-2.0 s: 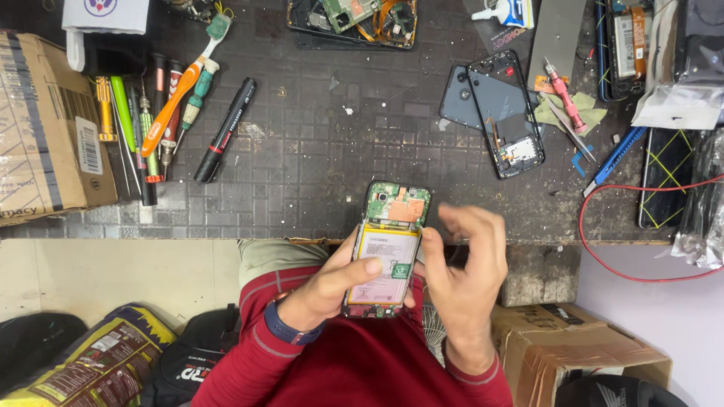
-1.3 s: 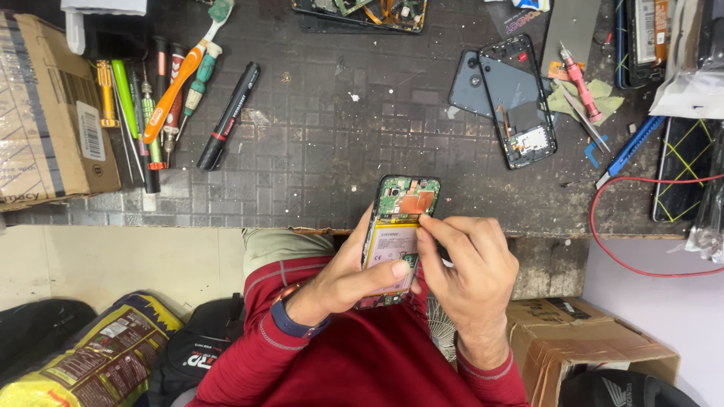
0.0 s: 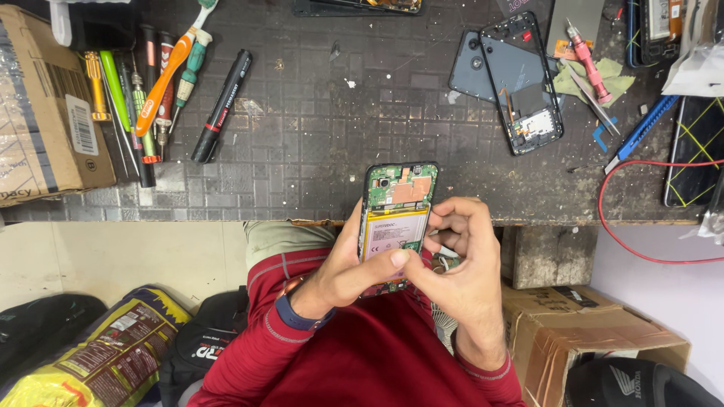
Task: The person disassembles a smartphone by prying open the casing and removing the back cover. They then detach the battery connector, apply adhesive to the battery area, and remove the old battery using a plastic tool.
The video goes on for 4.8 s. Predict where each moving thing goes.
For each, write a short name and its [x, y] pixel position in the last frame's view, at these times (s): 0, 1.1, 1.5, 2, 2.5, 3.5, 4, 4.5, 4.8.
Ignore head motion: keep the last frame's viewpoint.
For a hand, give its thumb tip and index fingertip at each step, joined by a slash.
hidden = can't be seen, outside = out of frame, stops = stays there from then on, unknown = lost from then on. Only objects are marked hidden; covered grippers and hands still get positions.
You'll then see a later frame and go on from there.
opened smartphone with exposed battery: [396, 227] [386, 220] [388, 222] [386, 222] [387, 214] [380, 213] [379, 218] [376, 209] [373, 208]
left hand: [401, 254]/[410, 190] [390, 247]/[391, 182] [394, 245]/[400, 188] [393, 243]/[400, 186] [389, 236]/[394, 175] [335, 195]/[410, 189] [327, 187]/[407, 174] [397, 227]/[396, 174] [395, 230]/[392, 174]
right hand: [406, 249]/[440, 210] [416, 232]/[427, 204] [402, 250]/[430, 210] [398, 247]/[418, 216] [414, 234]/[428, 210] [420, 227]/[421, 232] [433, 224]/[420, 226] [397, 242]/[408, 233] [421, 227]/[426, 213]

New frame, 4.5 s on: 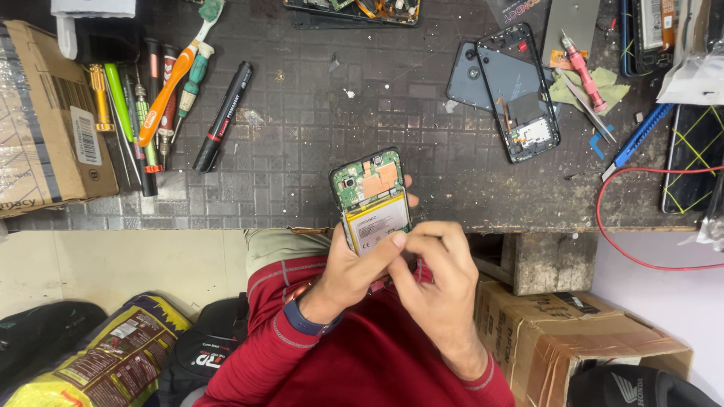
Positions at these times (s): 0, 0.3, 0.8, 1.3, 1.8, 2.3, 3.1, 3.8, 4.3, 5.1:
opened smartphone with exposed battery: [374, 217] [371, 217] [393, 224] [398, 226] [384, 223] [378, 219] [380, 220] [377, 219] [387, 219] [380, 224]
left hand: [395, 235]/[394, 183] [393, 238]/[390, 182] [399, 247]/[412, 202] [401, 249]/[412, 198] [402, 252]/[401, 192] [390, 255]/[394, 189] [391, 256]/[395, 190] [389, 254]/[389, 188] [394, 252]/[398, 191] [337, 212]/[398, 187]
right hand: [395, 250]/[406, 241] [419, 235]/[424, 221] [412, 232]/[421, 217] [414, 228]/[424, 222] [416, 223]/[419, 218] [408, 243]/[417, 231] [412, 242]/[422, 234] [406, 239]/[412, 230] [408, 241]/[415, 234] [410, 227]/[420, 225]

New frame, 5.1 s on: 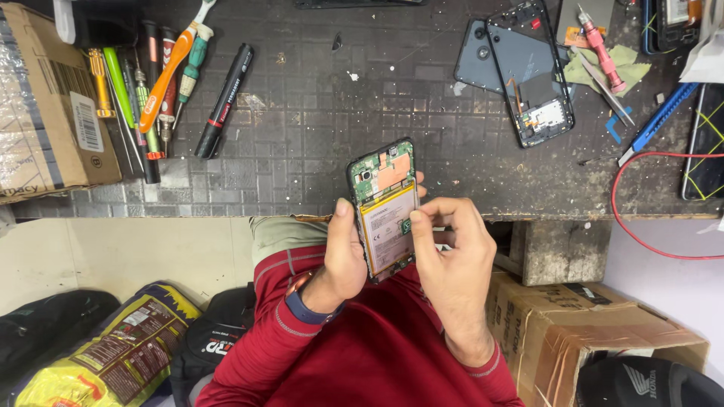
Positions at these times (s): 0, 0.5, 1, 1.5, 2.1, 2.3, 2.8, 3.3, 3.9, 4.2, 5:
opened smartphone with exposed battery: [386, 210] [385, 216] [386, 216] [380, 216] [384, 216] [387, 216] [387, 211] [383, 205] [361, 190] [376, 198] [383, 199]
left hand: [342, 198]/[404, 172] [338, 181]/[411, 175] [339, 185]/[415, 177] [332, 186]/[409, 176] [342, 202]/[409, 175] [349, 201]/[413, 174] [349, 197]/[410, 171] [341, 189]/[405, 163] [314, 171]/[386, 153] [333, 179]/[398, 158] [338, 179]/[409, 164]
right hand: [416, 213]/[427, 212] [422, 217]/[419, 216] [416, 244]/[423, 217] [422, 240]/[434, 212] [412, 227]/[427, 213] [419, 225]/[430, 210] [411, 226]/[428, 210] [403, 221]/[417, 208] [415, 218]/[427, 213] [397, 214]/[411, 207] [393, 226]/[420, 208]

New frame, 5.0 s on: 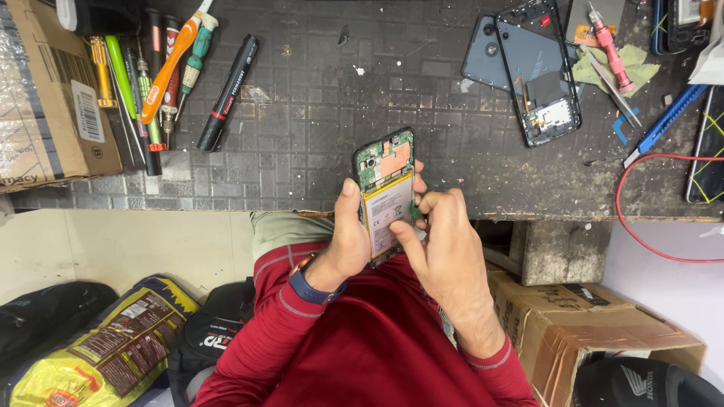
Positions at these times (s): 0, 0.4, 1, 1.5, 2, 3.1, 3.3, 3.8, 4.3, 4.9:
opened smartphone with exposed battery: [387, 197] [395, 205] [392, 204] [397, 212] [370, 264] [372, 302] [374, 304] [374, 308] [375, 295] [385, 274]
left hand: [342, 176]/[413, 162] [356, 189]/[421, 170] [351, 185]/[421, 175] [355, 187]/[431, 185] [334, 253]/[394, 237] [327, 271]/[404, 292] [325, 272]/[404, 296] [325, 271]/[412, 295] [335, 288]/[406, 283] [354, 297]/[405, 271]
right hand: [396, 224]/[423, 206] [416, 214]/[426, 215] [422, 216]/[420, 215] [428, 224]/[427, 220] [386, 278]/[402, 274] [408, 313]/[411, 319] [408, 318]/[412, 321] [406, 326]/[413, 332] [407, 306]/[411, 309] [399, 293]/[403, 290]

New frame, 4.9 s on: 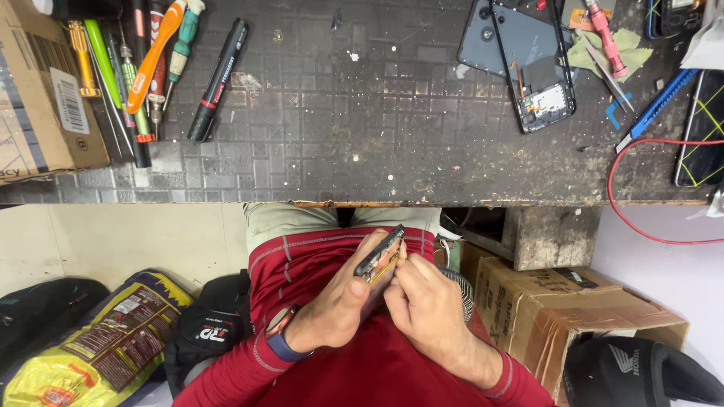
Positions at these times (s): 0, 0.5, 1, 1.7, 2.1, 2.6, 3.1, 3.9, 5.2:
opened smartphone with exposed battery: [381, 262] [367, 286] [368, 297] [373, 270] [381, 261] [380, 287] [371, 288] [372, 273] [361, 277]
left hand: [352, 285]/[402, 258] [323, 265]/[399, 272] [319, 263]/[405, 285] [345, 275]/[407, 268] [359, 290]/[398, 258] [350, 301]/[401, 272] [335, 311]/[396, 274] [346, 264]/[399, 241] [333, 274]/[391, 263]
right hand: [395, 280]/[399, 277] [406, 296]/[406, 301] [411, 311]/[411, 316] [385, 287]/[401, 272] [388, 283]/[395, 282] [400, 300]/[405, 305] [396, 297]/[405, 307] [390, 286]/[396, 285] [391, 290]/[400, 282]

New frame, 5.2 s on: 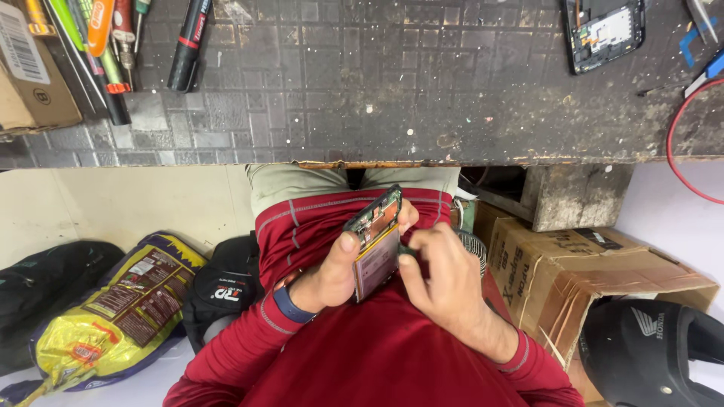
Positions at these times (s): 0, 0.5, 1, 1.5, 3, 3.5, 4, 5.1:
opened smartphone with exposed battery: [374, 242] [385, 232] [386, 250] [383, 249] [391, 151] [367, 163] [388, 153] [431, 178]
white plastic bottle: hidden hidden hidden hidden outside outside outside [708, 52]
left hand: [345, 241]/[407, 227] [372, 249]/[411, 223] [351, 241]/[416, 240] [340, 241]/[411, 240] [390, 149]/[430, 112] [371, 129]/[398, 124] [368, 177]/[422, 106] [403, 200]/[474, 144]
right hand: [406, 254]/[416, 246] [399, 255]/[408, 259] [420, 266]/[423, 271] [420, 268]/[424, 275] unknown

